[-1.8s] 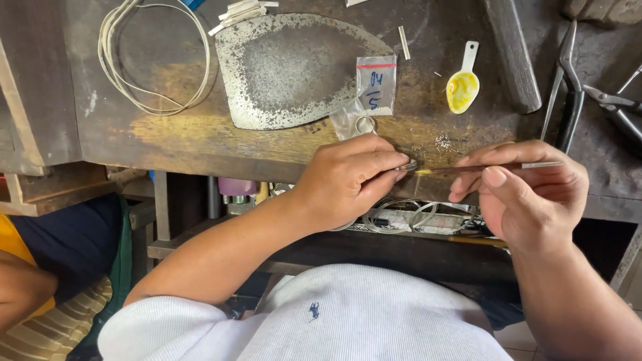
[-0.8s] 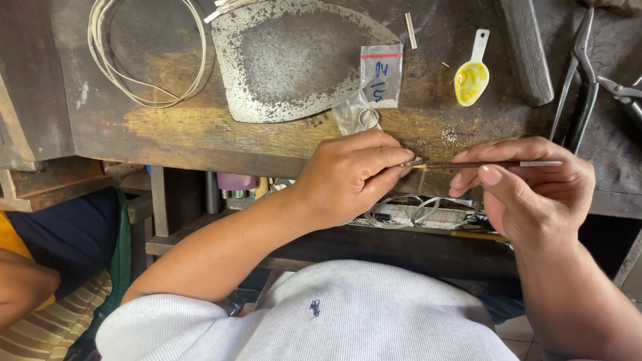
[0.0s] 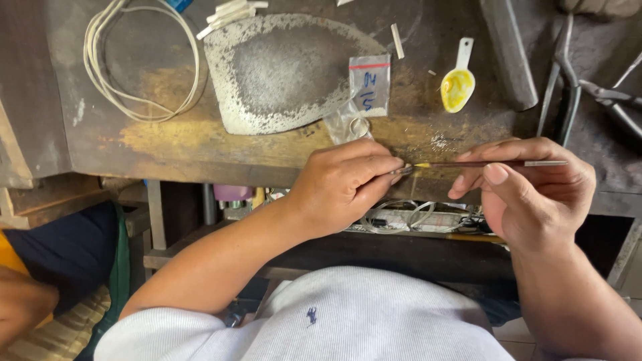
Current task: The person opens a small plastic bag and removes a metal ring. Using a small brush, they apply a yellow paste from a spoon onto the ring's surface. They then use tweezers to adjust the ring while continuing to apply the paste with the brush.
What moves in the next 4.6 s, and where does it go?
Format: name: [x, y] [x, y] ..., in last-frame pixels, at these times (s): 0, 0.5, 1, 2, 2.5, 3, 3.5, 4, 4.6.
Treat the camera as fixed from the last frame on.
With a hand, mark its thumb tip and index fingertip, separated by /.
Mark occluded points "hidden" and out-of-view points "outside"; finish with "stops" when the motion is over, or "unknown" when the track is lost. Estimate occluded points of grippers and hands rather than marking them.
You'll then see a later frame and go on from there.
thin brown paintbrush: [491, 164] [517, 110] [517, 109] [470, 168] [472, 169] [469, 167] [516, 148] [507, 146] [510, 145]
right hand: [489, 168]/[482, 157] [512, 107]/[517, 101] [513, 108]/[519, 100] [473, 172]/[471, 163] [473, 173]/[470, 164] [471, 173]/[469, 164] [520, 142]/[513, 142] [510, 136]/[506, 141] [513, 137]/[511, 142]

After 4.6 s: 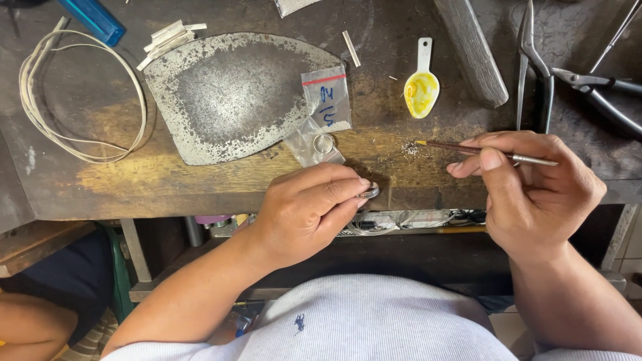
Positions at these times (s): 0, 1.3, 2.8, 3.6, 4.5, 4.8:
thin brown paintbrush: [485, 152] [493, 155] [493, 154] [494, 153] [510, 153] [505, 153]
wide silver ring: [370, 192] [355, 205] [325, 183] [325, 183] [327, 175] [327, 173]
left hand: [362, 195]/[365, 186] [351, 200]/[351, 195] [318, 177]/[328, 164] [319, 177]/[329, 164] [319, 170]/[322, 163] [320, 168]/[321, 161]
right hand: [488, 145]/[488, 147] [490, 149]/[481, 157] [493, 147]/[486, 144] [494, 149]/[500, 147] [519, 149]/[510, 153] [507, 146]/[497, 147]

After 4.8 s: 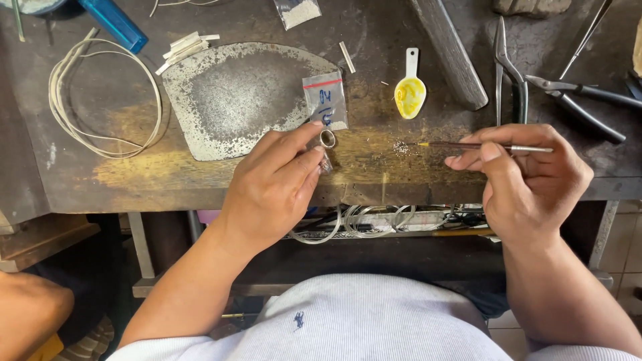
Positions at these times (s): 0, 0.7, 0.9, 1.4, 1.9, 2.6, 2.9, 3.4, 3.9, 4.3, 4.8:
thin brown paintbrush: [485, 147] [482, 148] [480, 148] [481, 154] [474, 154] [485, 153] stops
wide silver ring: [325, 164] [360, 209] stops
left hand: [319, 161]/[320, 154] [363, 202]/[363, 196] stops
right hand: [487, 140]/[478, 142] [482, 143]/[487, 140] [479, 143]/[484, 143] [481, 150]/[485, 145] [472, 152]/[477, 147] [486, 148]/[489, 145] [479, 146]/[479, 147] [479, 148]/[480, 148] [484, 147]/[484, 149] [487, 153]/[485, 150] [480, 150]/[481, 150]

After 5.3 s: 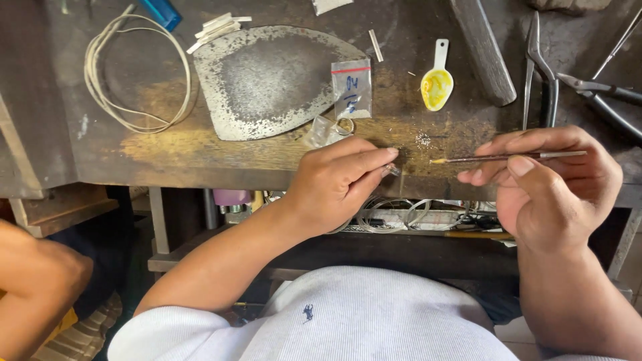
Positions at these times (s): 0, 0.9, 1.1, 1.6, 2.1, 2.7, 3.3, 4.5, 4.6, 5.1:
thin brown paintbrush: [508, 157] [461, 157] [461, 157] [462, 161] [462, 163] [467, 162] [468, 162] [465, 163] stops
wide silver ring: [392, 169] [391, 162] [392, 162] [393, 163] [392, 163] [396, 160] stops
left hand: [387, 168]/[394, 156] [389, 169]/[394, 155] [389, 170]/[394, 156] [389, 169]/[394, 156] [389, 168]/[394, 158] [391, 170]/[394, 160] [398, 174]/[391, 174] stops
right hand: [511, 162]/[509, 150] [473, 160]/[465, 153] [472, 161]/[466, 154] [469, 169]/[465, 153] [468, 175]/[467, 161] [473, 172]/[476, 159] [478, 166]/[475, 157] [474, 166]/[474, 156] stops

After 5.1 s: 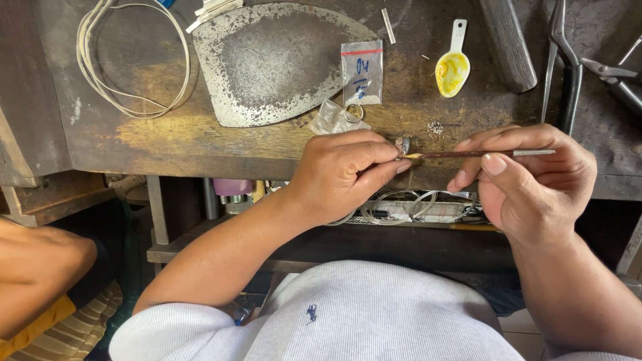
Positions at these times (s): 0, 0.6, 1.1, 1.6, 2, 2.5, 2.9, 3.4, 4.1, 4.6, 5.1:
right hand: [488, 160]/[488, 148] [489, 159]/[490, 147] [488, 159]/[490, 149] [487, 160]/[490, 149] [489, 158]/[491, 148] [488, 160]/[489, 149] [488, 159]/[489, 148] [488, 158]/[490, 148] [495, 155]/[488, 147] [487, 157]/[480, 150] [510, 146]/[493, 142]

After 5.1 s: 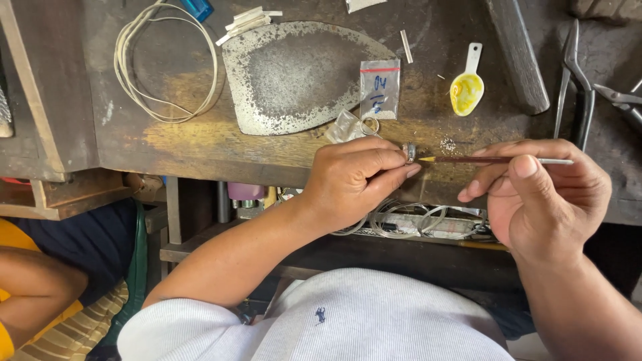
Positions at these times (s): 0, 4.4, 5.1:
thin brown paintbrush: [496, 160] hidden [532, 115]
dark metal tweezers: hidden [598, 221] [497, 176]
left hand: [417, 167]/[409, 170] [390, 157]/[397, 156] [392, 159]/[403, 156]
right hand: [522, 164]/[505, 159] [611, 239]/[621, 215] [496, 192]/[494, 168]

